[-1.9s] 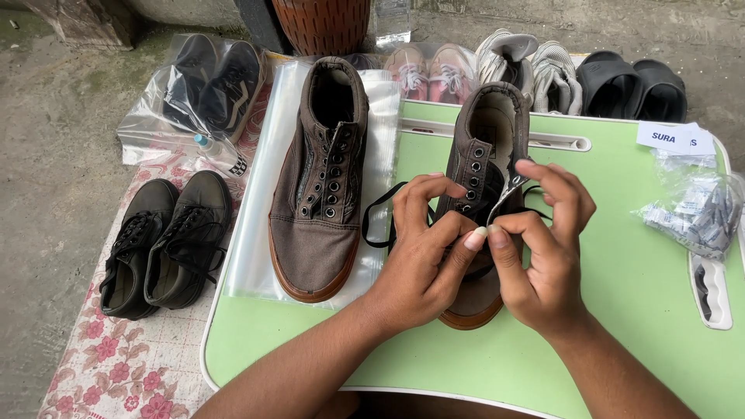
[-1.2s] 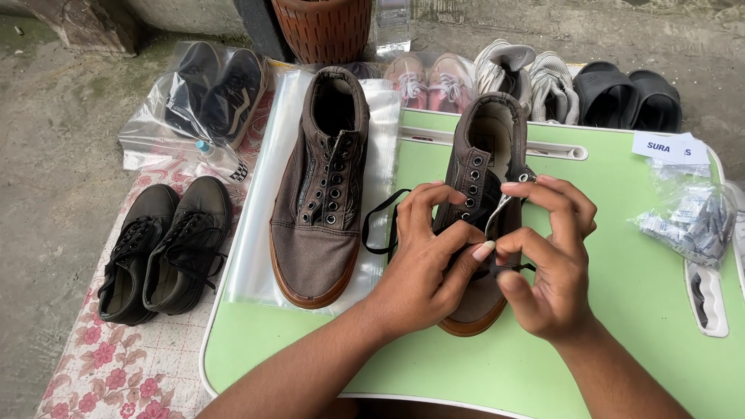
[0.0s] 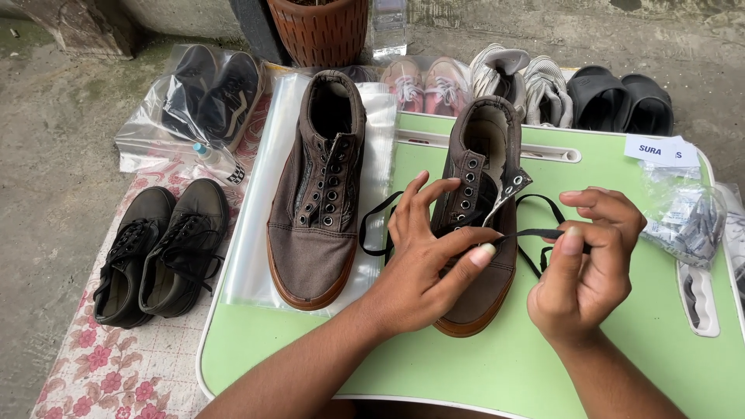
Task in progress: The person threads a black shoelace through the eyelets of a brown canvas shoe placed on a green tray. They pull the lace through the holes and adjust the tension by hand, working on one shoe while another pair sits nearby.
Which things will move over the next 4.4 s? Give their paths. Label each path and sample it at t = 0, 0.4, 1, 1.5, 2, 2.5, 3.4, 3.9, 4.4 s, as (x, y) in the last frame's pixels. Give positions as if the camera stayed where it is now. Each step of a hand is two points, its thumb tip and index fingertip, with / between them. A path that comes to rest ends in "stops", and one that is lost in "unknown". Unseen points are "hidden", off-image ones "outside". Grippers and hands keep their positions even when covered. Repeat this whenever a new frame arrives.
black shoelace: (533, 233) (505, 225) (466, 239) (458, 242) (466, 244) (469, 249) (468, 249) (458, 243) (470, 242)
left hand: (483, 254)/(500, 242) (476, 244)/(476, 253) (460, 224)/(458, 227) (459, 221)/(457, 226) (456, 218)/(451, 229) (460, 222)/(456, 227) (449, 211)/(428, 241) (402, 188)/(409, 231) (465, 229)/(456, 230)
right hand: (579, 235)/(562, 243) (538, 221)/(554, 187) (486, 247)/(516, 267) (484, 249)/(493, 251) (486, 267)/(482, 262) (497, 257)/(498, 265) (523, 249)/(497, 239) (495, 256)/(491, 253) (473, 254)/(477, 248)

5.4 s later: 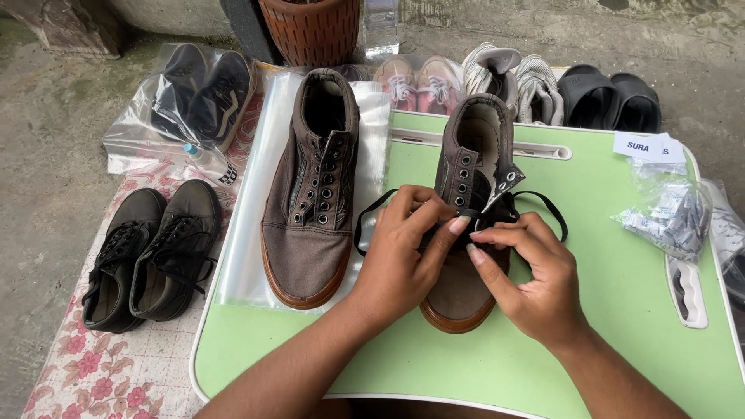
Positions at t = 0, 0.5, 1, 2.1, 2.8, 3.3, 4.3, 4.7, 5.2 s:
black shoelace: (470, 216) (491, 233) (501, 246) (479, 227) (474, 224) (489, 215) (509, 237) (479, 216) (482, 245)
left hand: (460, 224)/(456, 220) (478, 238)/(478, 233) (464, 225)/(464, 211) (467, 232)/(453, 243) (447, 221)/(464, 219) (474, 232)/(460, 233) (482, 248)/(484, 236) (470, 227)/(466, 224) (470, 229)/(448, 253)
right hand: (477, 251)/(476, 237) (471, 246)/(476, 239) (478, 248)/(479, 240) (552, 201)/(533, 172) (471, 250)/(471, 237) (524, 225)/(518, 177) (556, 230)/(552, 216) (592, 219)/(593, 179) (459, 237)/(471, 234)

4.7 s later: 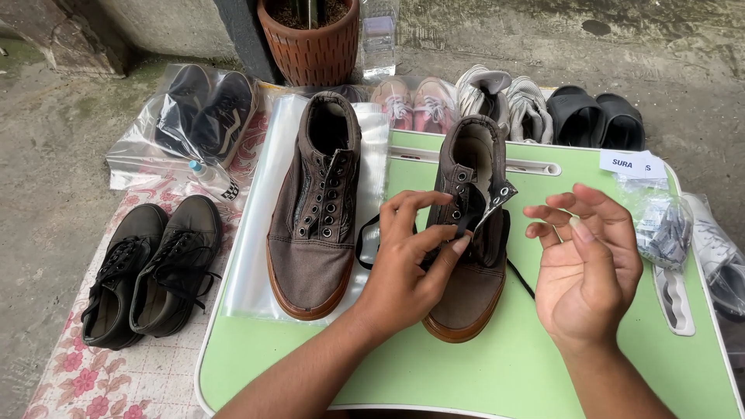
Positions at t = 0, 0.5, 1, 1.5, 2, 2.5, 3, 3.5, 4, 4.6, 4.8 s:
black shoelace: (473, 230) (476, 258) (470, 237) (510, 240) (518, 221) (481, 244) (490, 247) (494, 235) (488, 234) (497, 233) (481, 242)
left hand: (464, 241)/(460, 238) (464, 243)/(445, 266) (454, 254)/(471, 234) (476, 261)/(471, 259) (466, 252)/(448, 272) (467, 255)/(468, 250) (464, 249)/(472, 229) (448, 253)/(440, 267) (443, 249)/(439, 261) (443, 237)/(431, 257) (479, 260)/(482, 225)
right hand: (577, 233)/(576, 195) (455, 251)/(465, 248) (480, 257)/(478, 247) (580, 216)/(571, 210) (582, 197)/(582, 194) (465, 280)/(469, 261) (491, 264)/(489, 253) (529, 231)/(515, 218) (527, 234)/(509, 220) (548, 229)/(533, 214) (499, 250)/(489, 240)

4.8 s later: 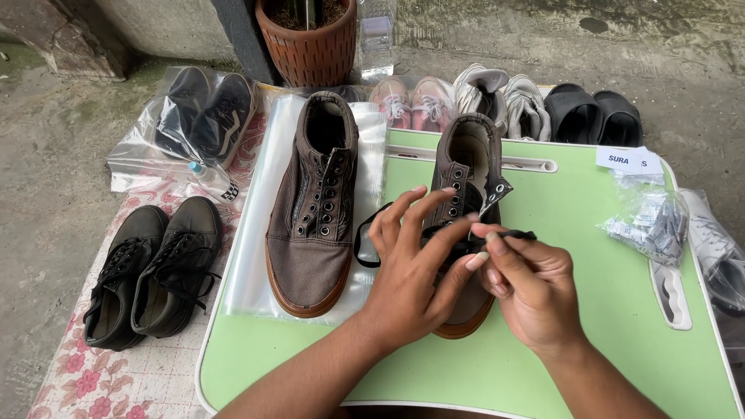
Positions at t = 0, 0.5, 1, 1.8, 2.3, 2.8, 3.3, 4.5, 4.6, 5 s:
black shoelace: (477, 239) (489, 231) (493, 235) (483, 241) (451, 241) (438, 248) (409, 248) (471, 256) (499, 258) (535, 252)
brown canvas shoe: (466, 223) (464, 225) (465, 225) (465, 225) (461, 225) (459, 224) (450, 226) (449, 234) (455, 232) (463, 228)
left hand: (475, 257)/(478, 222) (473, 258)/(471, 211) (471, 250)/(450, 199) (471, 255)/(472, 259) (474, 263)/(488, 240) (389, 218)/(397, 223) (367, 209)/(384, 222) (397, 201)/(414, 220) (454, 238)/(430, 241) (460, 257)/(448, 249)
right hand: (496, 247)/(486, 237) (510, 238)/(494, 222) (517, 237)/(503, 229) (497, 244)/(475, 233) (477, 263)/(471, 262) (486, 256)/(479, 253) (419, 253)/(416, 246) (606, 239)/(601, 267) (671, 229)/(650, 258) unknown

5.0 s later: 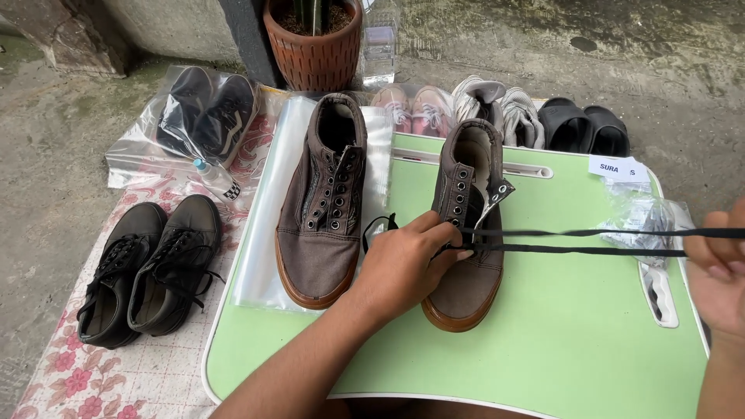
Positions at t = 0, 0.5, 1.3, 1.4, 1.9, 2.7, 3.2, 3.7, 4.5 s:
black shoelace: (536, 247) (533, 250) (480, 243) (484, 241) (504, 235) (488, 233) (488, 226) (510, 240) (507, 236)
left hand: (464, 252)/(452, 245) (443, 240)/(427, 251) (454, 250)/(474, 235) (454, 256)/(479, 240) (475, 249)/(476, 244) (468, 228)/(466, 260) (481, 238)/(484, 262) (462, 252)/(487, 233) (491, 250)/(494, 248)

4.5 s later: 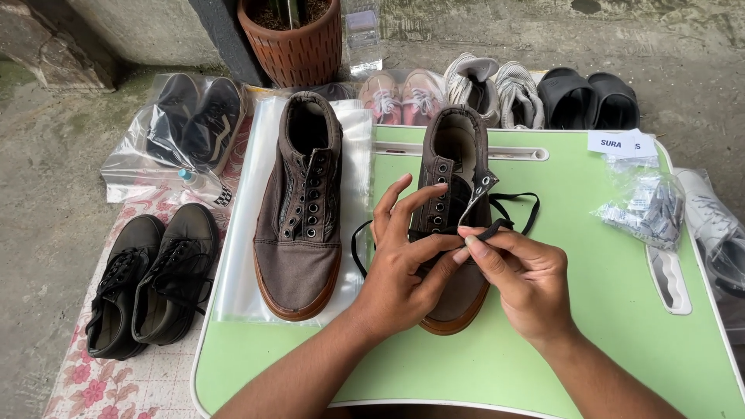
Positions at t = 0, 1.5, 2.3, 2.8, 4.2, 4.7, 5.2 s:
black shoelace: (487, 233) (480, 232) (475, 229) (470, 229) (478, 229) (476, 228) (470, 232)
left hand: (466, 251)/(471, 248) (458, 241)/(460, 239) (449, 235)/(443, 242) (463, 241)/(461, 242) (461, 242)/(462, 243) (457, 235)/(459, 216) (441, 232)/(430, 221)
right hand: (478, 248)/(469, 240) (474, 241)/(464, 230) (490, 233)/(478, 219) (475, 239)/(464, 227) (475, 244)/(466, 240) (477, 242)/(467, 231) (493, 235)/(478, 224)

